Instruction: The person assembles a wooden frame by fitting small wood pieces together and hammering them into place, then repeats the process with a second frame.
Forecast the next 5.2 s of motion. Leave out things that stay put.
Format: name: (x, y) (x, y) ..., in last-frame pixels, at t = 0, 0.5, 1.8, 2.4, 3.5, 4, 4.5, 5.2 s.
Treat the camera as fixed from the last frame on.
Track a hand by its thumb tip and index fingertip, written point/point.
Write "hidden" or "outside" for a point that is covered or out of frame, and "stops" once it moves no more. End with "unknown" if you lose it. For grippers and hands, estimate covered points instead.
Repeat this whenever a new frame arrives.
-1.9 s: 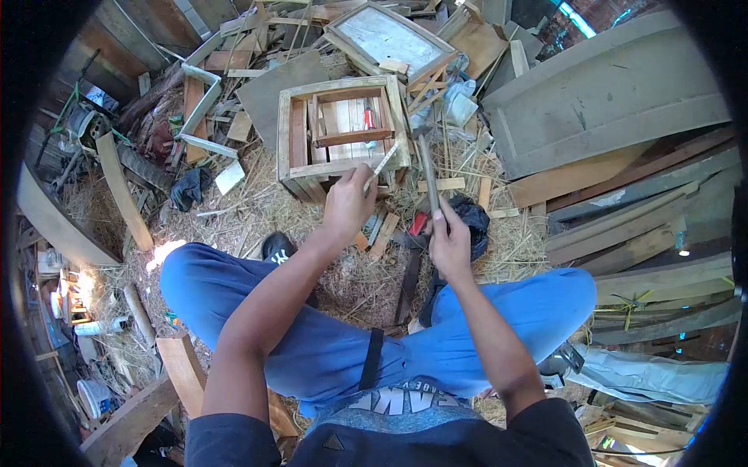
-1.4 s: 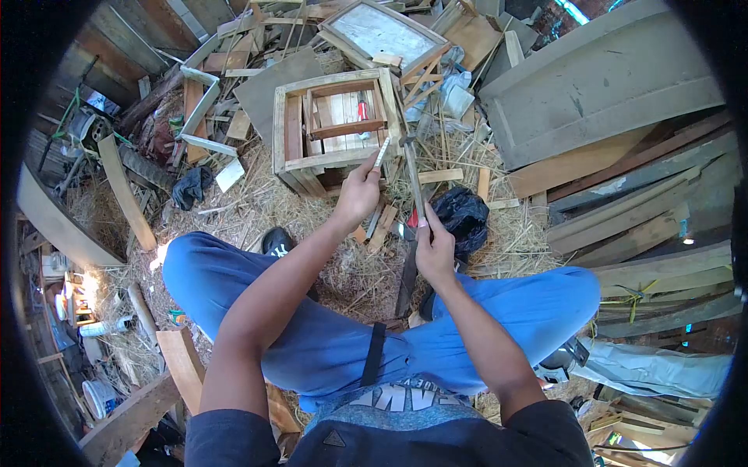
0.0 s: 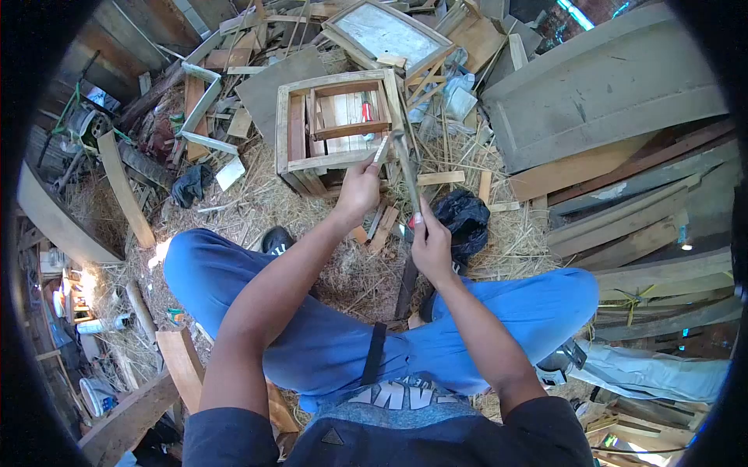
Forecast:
hammer with wooden handle: (410, 183) (406, 184) (403, 180) (416, 150) (437, 150) (450, 161) stops
short pale wood strip: (379, 159) (374, 159) (358, 163) (366, 181) (417, 133) (449, 140) (437, 146) (450, 137)
small reddish-brown wooden frame: (349, 112) (349, 112) (349, 112) (349, 112) (350, 112) (327, 118) (340, 167) (359, 184)
left hand: (374, 161)/(380, 156) (370, 157)/(379, 157) (349, 158)/(362, 161) (354, 168)/(347, 172) (329, 126)/(311, 121) (286, 94)/(283, 85) (299, 105)/(325, 105) (321, 115)/(349, 114)
right hand: (420, 215)/(423, 191) (416, 217)/(419, 191) (413, 208)/(416, 183) (409, 171)/(414, 167) (420, 157)/(419, 155) (431, 161)/(432, 154) (424, 167)/(425, 167) (429, 156)/(430, 154)

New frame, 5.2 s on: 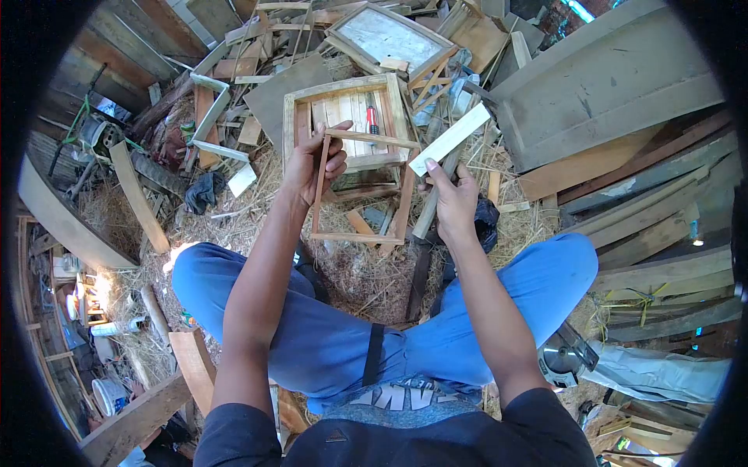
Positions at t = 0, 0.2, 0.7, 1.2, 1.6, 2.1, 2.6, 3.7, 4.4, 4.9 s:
hammer with wooden handle: (451, 160) (452, 161) (464, 169) (459, 161) (454, 158) (444, 160) (438, 160) (455, 166) (473, 161) (470, 159)
short pale wood strip: (450, 139) (452, 140) (473, 148) (463, 168) (457, 162) (447, 164) (443, 168) (403, 151) stops
small reddish-brown wooden frame: (363, 188) (365, 188) (393, 196) (395, 199) (393, 202) (389, 211) (383, 214) (328, 179) (333, 168) (332, 162)
left hand: (323, 123)/(350, 121) (324, 123)/(351, 121) (349, 132)/(374, 134) (353, 134)/(379, 136) (359, 138)/(384, 142) (399, 166)/(400, 160) (404, 167)/(405, 163) (355, 137)/(369, 140) (368, 149)/(368, 142) (371, 148)/(375, 156)
right hand: (430, 159)/(431, 157) (429, 159)/(430, 157) (447, 158)/(450, 158) (433, 166)/(437, 157) (428, 166)/(430, 162) (420, 171)/(420, 165) (412, 174)/(413, 169) (458, 154)/(438, 159) (441, 161)/(450, 160) (437, 162)/(449, 164)

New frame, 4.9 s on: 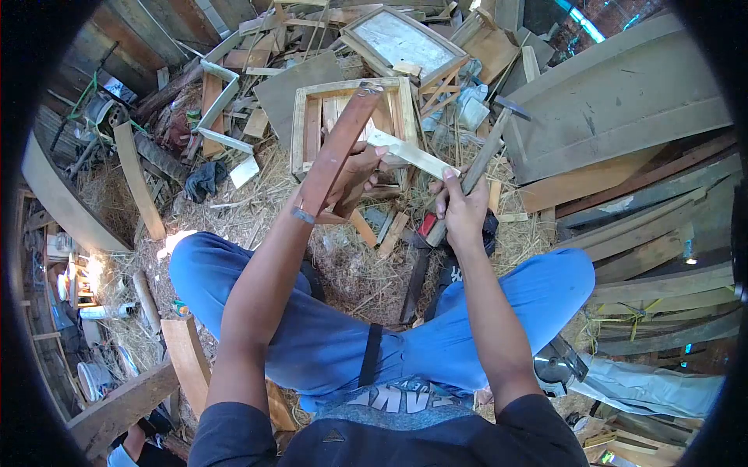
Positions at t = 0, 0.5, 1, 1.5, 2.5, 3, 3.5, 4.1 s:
hammer with wooden handle: (479, 166) (475, 167) (455, 174) (456, 176) (479, 176) stops
short pale wood strip: (413, 154) (410, 156) (412, 160) (420, 165) (417, 160) (420, 166) (426, 164) (411, 157)
small reddish-brown wooden frame: (344, 158) (338, 163) (394, 203) (401, 210) (346, 168) (343, 167) (341, 172) (337, 159)
left hand: (384, 147)/(386, 156) (384, 143)/(383, 163) (391, 147)/(381, 153) (400, 154)/(388, 145) (388, 141)/(391, 165) (392, 153)/(391, 171) (388, 156)/(394, 167) (378, 144)/(380, 161)
right hand: (447, 166)/(458, 169) (443, 167)/(453, 169) (435, 174)/(436, 177) (442, 169)/(435, 172) (458, 163)/(463, 167) (462, 163)/(466, 165) stops

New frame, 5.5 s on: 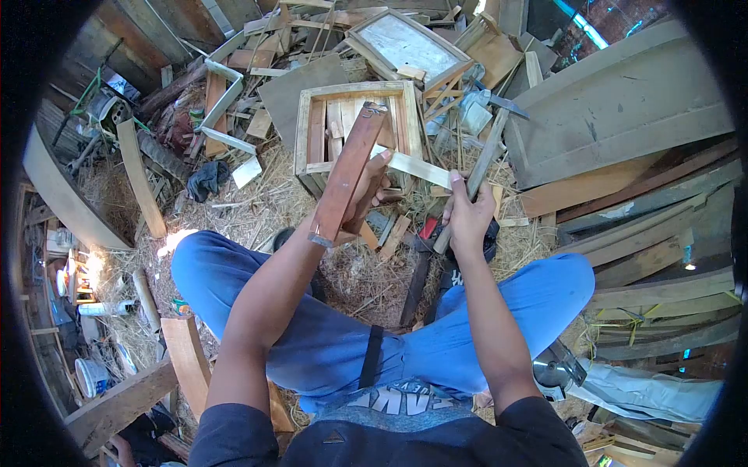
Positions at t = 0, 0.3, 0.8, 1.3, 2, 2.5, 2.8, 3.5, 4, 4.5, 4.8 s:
hammer with wooden handle: (479, 170) (461, 170) (436, 164) (447, 148) (447, 136) (441, 142) (440, 137) (437, 125) stops
short pale wood strip: (415, 167) (401, 140) (357, 139) (360, 137) (351, 137) (345, 138) (346, 141) (347, 134) stops
small reddish-brown wooden frame: (353, 175) (351, 161) (380, 147) (382, 142) (391, 138) (392, 143) (391, 146) (387, 142) (387, 145) stops
left hand: (392, 151)/(391, 171) (361, 140)/(368, 147) (345, 136)/(352, 143) (354, 138)/(352, 139) (355, 146)/(354, 137) (335, 136)/(352, 149) (347, 141)/(349, 146) (346, 137)/(348, 138) (353, 145)/(349, 140) (348, 151)/(349, 146) (345, 155)/(346, 145)
right hand: (453, 170)/(457, 174) (442, 179)/(444, 173) (398, 188)/(411, 176) (425, 163)/(429, 159) (429, 153)/(429, 145) (427, 156)/(429, 149) (428, 150)/(429, 143) (425, 143)/(426, 130) stops

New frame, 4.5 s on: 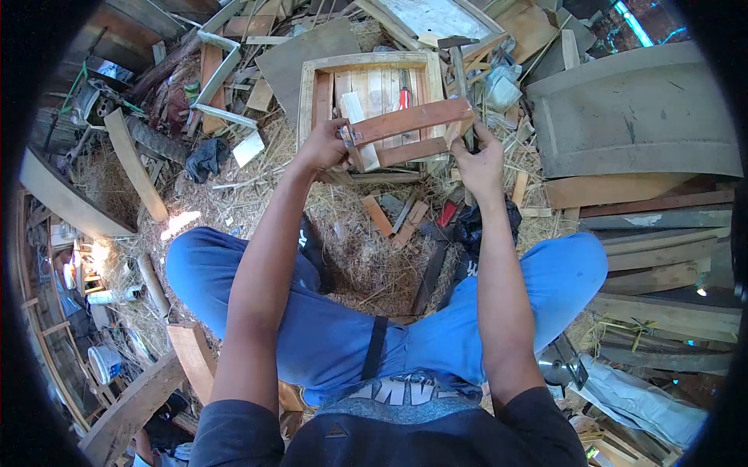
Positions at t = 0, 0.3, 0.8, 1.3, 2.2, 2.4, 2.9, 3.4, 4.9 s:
hammer with wooden handle: (465, 113) (467, 116) (470, 127) (481, 119) (476, 106) (476, 110) (481, 116) (493, 207) (390, 201)
small reddish-brown wooden frame: (409, 135) (410, 138) (415, 159) (414, 148) (407, 122) stops
left hand: (360, 138)/(361, 130) (356, 142)/(358, 129) (369, 140)/(362, 137) (369, 138)/(361, 130) (373, 127)/(363, 124) (370, 128)/(365, 123) (358, 129)/(360, 120) (358, 132)/(359, 118) (365, 130)/(363, 124)
right hand: (453, 134)/(456, 114) (451, 135)/(456, 117) (449, 147)/(455, 129) (454, 132)/(463, 123) (453, 110)/(466, 110) (450, 114)/(465, 113) (450, 120)/(465, 118) (478, 217)/(475, 202) (402, 230)/(403, 199)

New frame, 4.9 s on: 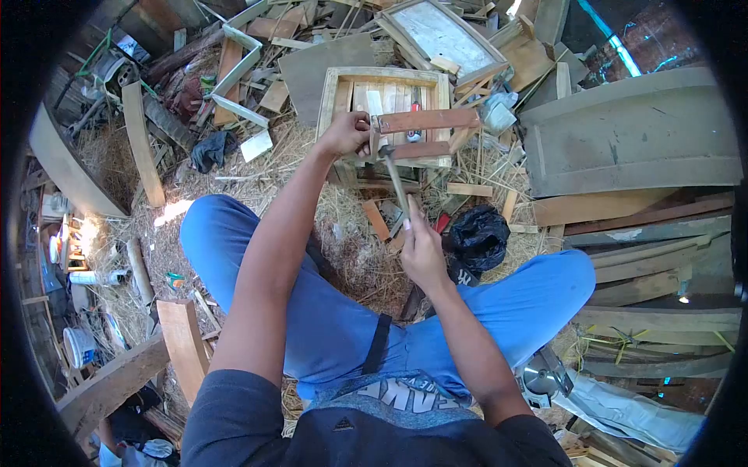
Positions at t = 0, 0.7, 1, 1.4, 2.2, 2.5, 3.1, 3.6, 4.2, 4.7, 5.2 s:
hammer with wooden handle: (401, 194) (404, 193) (407, 191) (410, 192) (403, 194) (409, 191) (418, 193) (408, 191) stops
left hand: (380, 133)/(378, 128) (374, 130)/(378, 126) (373, 131)/(378, 126) (376, 132)/(379, 124) (374, 132)/(378, 125) (376, 133)/(377, 126) (375, 133)/(377, 127) (377, 131)/(377, 124) (377, 122)/(377, 116) (383, 127)/(376, 112) (380, 130)/(371, 117)
right hand: (409, 220)/(412, 193) (416, 219)/(421, 191) (416, 221)/(421, 193) (417, 220)/(422, 193) (410, 223)/(416, 197) (422, 220)/(434, 193) (415, 222)/(433, 193) (409, 221)/(420, 191) (418, 216)/(426, 191) (415, 217)/(423, 193) (409, 217)/(420, 188)

